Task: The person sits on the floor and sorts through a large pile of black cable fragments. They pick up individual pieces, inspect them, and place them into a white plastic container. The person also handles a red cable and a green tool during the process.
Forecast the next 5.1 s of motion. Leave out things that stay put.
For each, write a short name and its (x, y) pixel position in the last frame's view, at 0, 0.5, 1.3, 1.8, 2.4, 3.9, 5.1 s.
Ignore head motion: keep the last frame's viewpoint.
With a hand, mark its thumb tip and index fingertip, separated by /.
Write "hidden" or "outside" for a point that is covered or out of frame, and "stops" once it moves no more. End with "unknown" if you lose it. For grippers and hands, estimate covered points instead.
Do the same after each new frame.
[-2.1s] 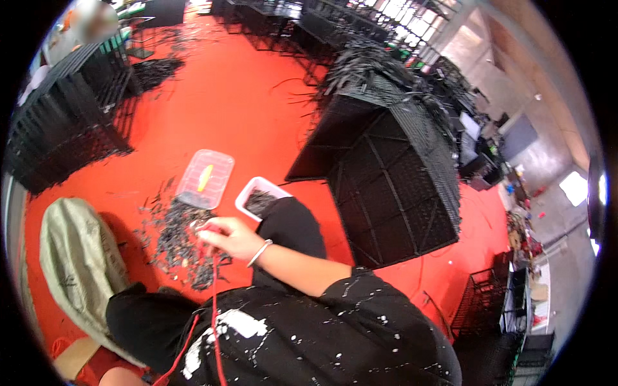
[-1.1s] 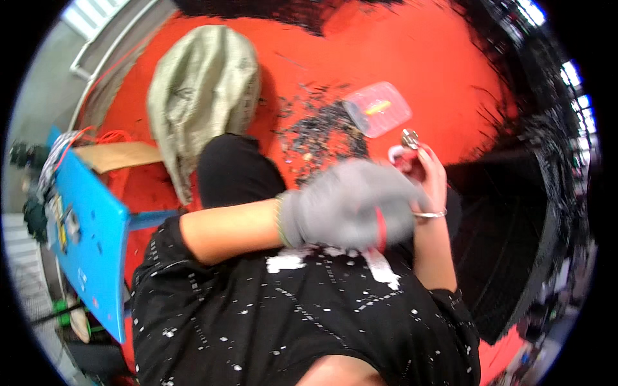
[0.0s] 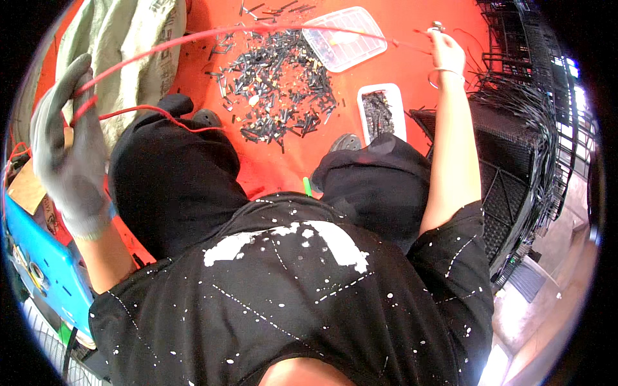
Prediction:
round metal magnet: (436, 27) (337, 114) (315, 112) (303, 124) (300, 139) (286, 140) (264, 148)
red cord: (126, 64) (235, 216) (238, 210) (242, 207) (252, 218) (251, 212) (249, 210)
left hand: (88, 96)/(83, 64) (213, 163)/(229, 135) (213, 152)/(227, 126) (207, 154)/(221, 128) (204, 155)/(218, 130) (199, 160)/(213, 130) (200, 161)/(212, 133)
right hand: (428, 32)/(426, 35) (339, 116)/(343, 118) (315, 113)/(321, 114) (303, 126)/(308, 123) (302, 141)/(306, 138) (287, 146)/(292, 144) (268, 147)/(270, 147)

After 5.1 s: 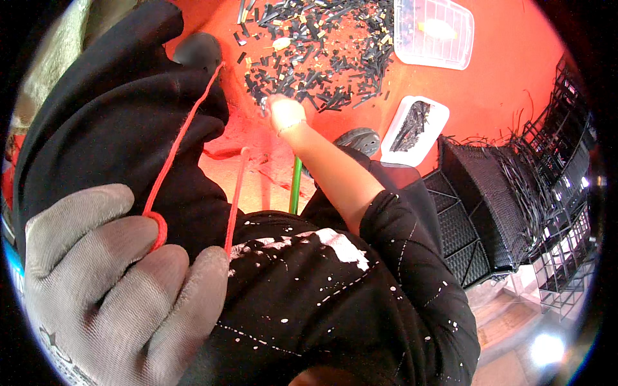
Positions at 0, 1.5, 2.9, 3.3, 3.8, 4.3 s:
round metal magnet: (266, 103) (252, 112) (286, 126) (345, 93) (322, 107) (336, 93)
red cord: (230, 236) (198, 243) (200, 240) (218, 233) (207, 237) (209, 240)
left hand: (186, 303)/(210, 265) (173, 315)/(181, 272) (226, 295)/(259, 253) (268, 298)/(305, 247) (224, 307)/(259, 259) (193, 311)/(223, 260)
right hand: (271, 104)/(273, 104) (255, 124)/(258, 117) (288, 130)/(293, 129) (342, 95)/(347, 99) (322, 112)/(326, 113) (333, 97)/(339, 100)

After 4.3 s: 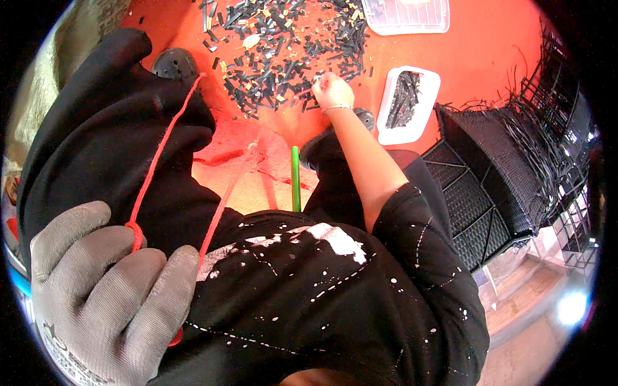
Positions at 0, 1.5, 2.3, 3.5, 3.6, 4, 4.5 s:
round metal magnet: (318, 79) (267, 99) (247, 60) (283, 60) (293, 63) (309, 84) (348, 84)
red cord: (206, 244) (209, 230) (193, 232) (196, 229) (197, 232) (184, 239) (184, 223)
left hand: (169, 310)/(181, 256) (143, 308)/(148, 269) (132, 299)/(132, 265) (146, 299)/(150, 258) (146, 301)/(154, 257) (157, 303)/(161, 253) (163, 307)/(175, 242)
right hand: (315, 84)/(323, 86) (269, 103)/(272, 100) (245, 67)/(251, 64) (280, 64)/(288, 66) (291, 65)/(298, 67) (308, 85)/(314, 87) (347, 84)/(350, 89)

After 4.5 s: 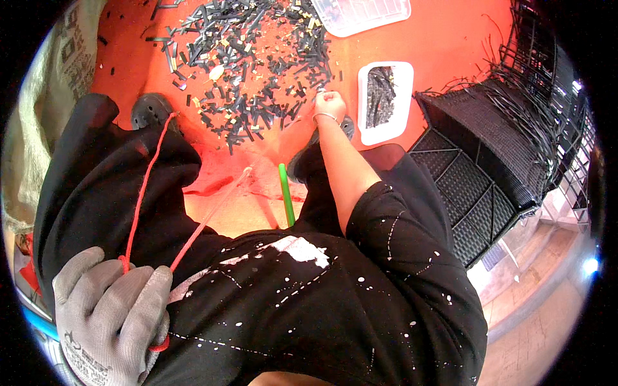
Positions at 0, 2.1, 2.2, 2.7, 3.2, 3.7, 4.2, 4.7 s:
round metal magnet: (322, 93) (264, 95) (263, 108) (287, 75) (302, 70) (286, 63) (275, 61) (257, 63)
left hand: (161, 327)/(159, 277) (158, 328)/(150, 285) (156, 323)/(148, 284) (158, 324)/(148, 286) (158, 325)/(151, 287) (149, 320)/(146, 288) (150, 325)/(139, 287) (144, 325)/(137, 288)
right hand: (321, 93)/(324, 98) (264, 100)/(268, 98) (259, 112)/(265, 112) (288, 79)/(295, 79) (300, 75)/(307, 77) (285, 70)/(291, 71) (272, 67)/(280, 68) (253, 70)/(262, 69)

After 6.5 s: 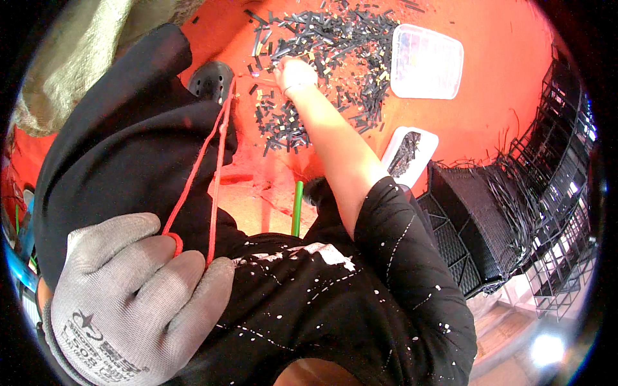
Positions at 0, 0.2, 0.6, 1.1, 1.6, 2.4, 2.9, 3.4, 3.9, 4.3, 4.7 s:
round metal magnet: (277, 65) (273, 81) (274, 47) (255, 91) (273, 26) (288, 59) (302, 52) (305, 54) (309, 68) (308, 49) (321, 46)
left hand: (194, 312)/(215, 273) (190, 313)/(214, 271) (192, 316)/(211, 271) (184, 316)/(203, 271) (173, 313)/(195, 272) (171, 312)/(191, 274) (191, 315)/(215, 276) (202, 316)/(228, 273) (210, 317)/(237, 273) (208, 317)/(230, 274) (209, 318)/(236, 274)
right hand: (275, 70)/(282, 68) (273, 81)/(281, 83) (270, 51)/(277, 50) (259, 88)/(264, 88) (270, 31)/(275, 29) (287, 62)/(295, 66) (298, 55)/(304, 55) (302, 57)/(306, 58) (307, 68)/(314, 68) (303, 55)/(309, 54) (317, 49)/(321, 49)

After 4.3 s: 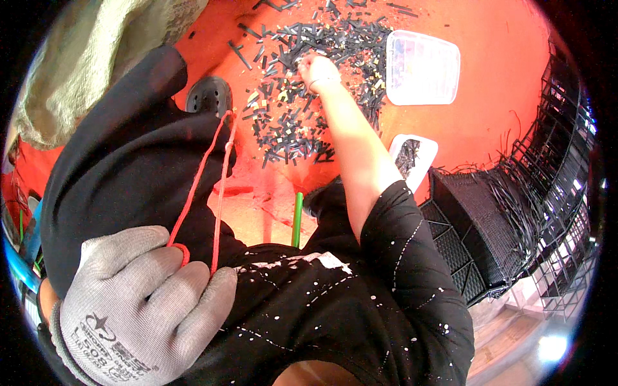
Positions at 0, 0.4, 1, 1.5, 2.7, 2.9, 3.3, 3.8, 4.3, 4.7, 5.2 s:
round metal magnet: (303, 61) (316, 57) (329, 73) (317, 96) (328, 75) (345, 87) (355, 78) (360, 80) (320, 152) (288, 166) (266, 155)
red cord: (215, 253) (218, 253) (220, 252) (211, 254) (209, 253) (214, 252) (223, 253) (232, 262) (196, 290) (193, 310) (198, 323)
gold strip of staples: hidden hidden hidden hidden hidden hidden (345, 78) (352, 89) (300, 190) (267, 208) (247, 284)
left hand: (197, 322)/(217, 284) (198, 323)/(222, 284) (192, 323)/(217, 287) (207, 318)/(232, 281) (215, 319)/(245, 282) (211, 312)/(241, 279) (220, 321)/(247, 293) (230, 322)/(256, 293) (235, 310)/(216, 251) (207, 293)/(203, 266) (202, 304)/(212, 296)
right hand: (299, 67)/(304, 66) (312, 60)/(316, 61) (326, 77)/(329, 77) (315, 98)/(319, 96) (331, 81)/(335, 79) (347, 88)/(349, 89) (366, 78)/(360, 84) (377, 84)/(363, 97) (349, 150)/(304, 172) (315, 156)/(265, 198) (309, 140)/(265, 163)

